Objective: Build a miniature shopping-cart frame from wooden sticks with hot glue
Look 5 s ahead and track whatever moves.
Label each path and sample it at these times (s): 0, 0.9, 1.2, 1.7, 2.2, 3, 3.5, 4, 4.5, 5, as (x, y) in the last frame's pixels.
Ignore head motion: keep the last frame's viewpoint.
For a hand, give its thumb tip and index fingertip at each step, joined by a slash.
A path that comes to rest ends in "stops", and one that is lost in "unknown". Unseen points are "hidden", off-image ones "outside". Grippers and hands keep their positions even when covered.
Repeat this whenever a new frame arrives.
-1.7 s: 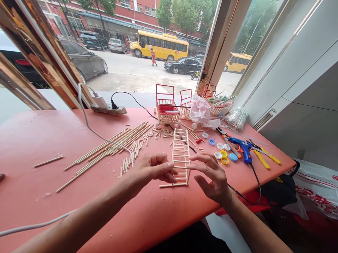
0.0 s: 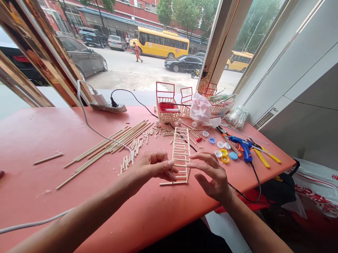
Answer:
right hand: (195, 174)/(188, 166) (195, 174)/(187, 166) (195, 174)/(188, 166) (196, 174)/(188, 167) (195, 173)/(187, 166) (195, 174)/(186, 165) (194, 174)/(187, 166) (193, 174)/(187, 164) (194, 166)/(191, 165) (191, 161)/(190, 168)

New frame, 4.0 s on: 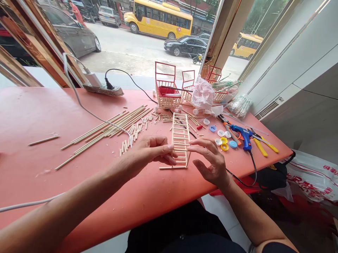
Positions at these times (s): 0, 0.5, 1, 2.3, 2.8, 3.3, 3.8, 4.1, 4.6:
right hand: (193, 159)/(188, 149) (194, 152)/(191, 151) (192, 146)/(190, 154) (191, 150)/(183, 154) (190, 149)/(183, 155) (191, 148)/(183, 156) (190, 148)/(182, 156) (192, 145)/(182, 156) (191, 146)/(183, 157)

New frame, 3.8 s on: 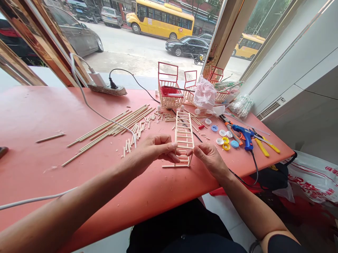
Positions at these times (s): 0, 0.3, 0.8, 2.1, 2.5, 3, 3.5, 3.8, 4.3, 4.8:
left hand: (183, 143)/(171, 153) (183, 143)/(171, 153) (182, 143)/(171, 153) (184, 143)/(172, 153) (184, 144)/(173, 153) (178, 163)/(171, 153) (165, 146)/(158, 144) (157, 134)/(151, 138) (151, 156)/(146, 154) (143, 144)/(142, 147)
right hand: (193, 147)/(185, 155) (195, 144)/(185, 155) (194, 145)/(185, 156) (195, 144)/(185, 156) (198, 144)/(187, 156) (193, 151)/(190, 152) (208, 140)/(194, 148) (209, 139)/(195, 147) stops

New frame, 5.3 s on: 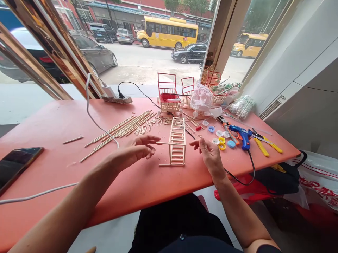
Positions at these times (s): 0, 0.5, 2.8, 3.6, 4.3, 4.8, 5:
ladder-sided wooden stick cart frame: (177, 141) (178, 142) (176, 153) (173, 152) (173, 153) (169, 152) (167, 151)
left hand: (155, 151)/(160, 140) (171, 141)/(170, 146) (156, 156)/(158, 163) (160, 144)/(161, 142) (158, 145)/(156, 151) (155, 141)/(153, 149) (155, 138)/(151, 146)
right hand: (200, 138)/(190, 145) (191, 140)/(184, 147) (200, 137)/(199, 135) (179, 148)/(179, 142) (169, 136)/(167, 136) (174, 140)/(172, 140) (174, 140)/(172, 141)

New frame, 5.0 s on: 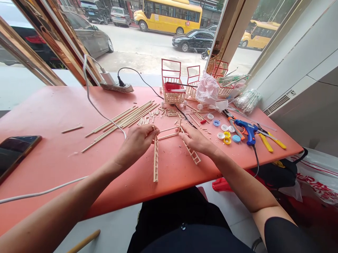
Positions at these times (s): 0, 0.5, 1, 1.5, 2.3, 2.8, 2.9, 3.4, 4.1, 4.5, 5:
left hand: (161, 130)/(156, 139) (159, 128)/(157, 134) (157, 127)/(156, 137) (141, 169)/(161, 168) (159, 162)/(169, 162) (157, 161)/(168, 162) (156, 159)/(167, 160) (152, 159)/(166, 154) (142, 138)/(155, 139) (140, 135)/(150, 139) (137, 136)/(147, 141)
right hand: (179, 133)/(177, 134) (179, 131)/(179, 137) (178, 131)/(179, 136) (178, 131)/(179, 136) (179, 132)/(178, 137) (179, 132)/(177, 135) (179, 131)/(178, 135) (179, 130)/(178, 126) (201, 116)/(201, 118) (195, 119)/(198, 116) unknown

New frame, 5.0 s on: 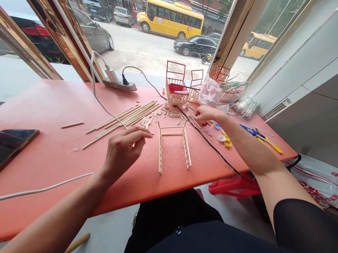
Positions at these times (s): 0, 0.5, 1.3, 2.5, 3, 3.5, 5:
short wooden stick: hidden (198, 128) (200, 129) (202, 109) hidden hidden (200, 112)

